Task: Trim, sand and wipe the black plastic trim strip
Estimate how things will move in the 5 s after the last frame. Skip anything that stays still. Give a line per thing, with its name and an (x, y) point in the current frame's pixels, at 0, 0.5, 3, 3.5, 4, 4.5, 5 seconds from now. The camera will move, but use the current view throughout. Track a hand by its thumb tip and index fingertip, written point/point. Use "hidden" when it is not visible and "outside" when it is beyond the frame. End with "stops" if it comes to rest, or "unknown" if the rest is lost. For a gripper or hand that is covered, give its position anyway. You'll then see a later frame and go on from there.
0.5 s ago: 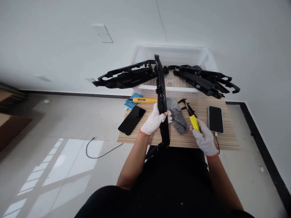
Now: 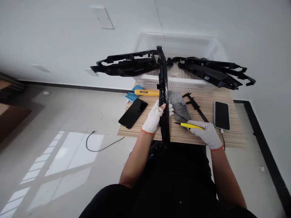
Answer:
black plastic trim strip: (164, 104) (166, 109) (169, 113) stops
left hand: (168, 103)/(166, 102) (169, 110)/(168, 107) (170, 108)/(167, 109) (170, 106)/(168, 105) unknown

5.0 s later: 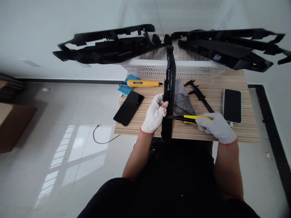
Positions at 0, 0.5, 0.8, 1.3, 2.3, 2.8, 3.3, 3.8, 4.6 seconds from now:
right hand: (194, 119)/(198, 126) (192, 119)/(199, 126) (194, 120)/(198, 126) (194, 119)/(198, 125) (189, 124)/(188, 121) (184, 124)/(191, 124) (182, 122)/(189, 123) (181, 121)/(189, 123) (179, 123)/(191, 128)

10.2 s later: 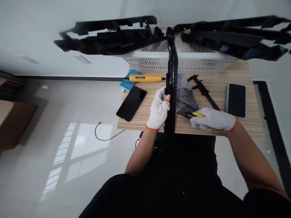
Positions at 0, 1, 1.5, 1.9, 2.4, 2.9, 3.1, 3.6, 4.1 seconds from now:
yellow utility knife: (198, 115) (191, 123) (190, 121) stops
left hand: (171, 92)/(168, 92) (174, 94)/(168, 97) (174, 94)/(168, 98) (171, 102)/(170, 101) (173, 120)/(171, 110) (173, 119)/(172, 113) stops
right hand: (188, 122)/(196, 127) (183, 125)/(191, 120) (184, 122)/(192, 119) (183, 122)/(190, 118) (183, 123)/(189, 116) stops

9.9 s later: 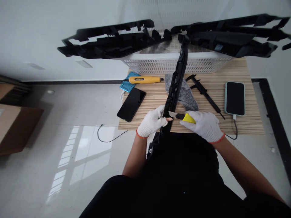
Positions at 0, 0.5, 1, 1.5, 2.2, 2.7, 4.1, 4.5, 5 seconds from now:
left hand: (171, 118)/(171, 112) (171, 118)/(171, 112) (171, 118)/(170, 113) (171, 119)/(170, 115) (170, 121)/(171, 115) (171, 122)/(170, 118) (171, 123)/(170, 119) (170, 122)/(165, 121) (170, 121)/(164, 121)
right hand: (180, 122)/(186, 113) (180, 121)/(187, 113) (180, 120)/(186, 112) (179, 120)/(187, 113) (179, 120)/(186, 112) (179, 121)/(187, 112) (180, 120)/(187, 112) (180, 119)/(186, 115) (187, 116)/(188, 123)

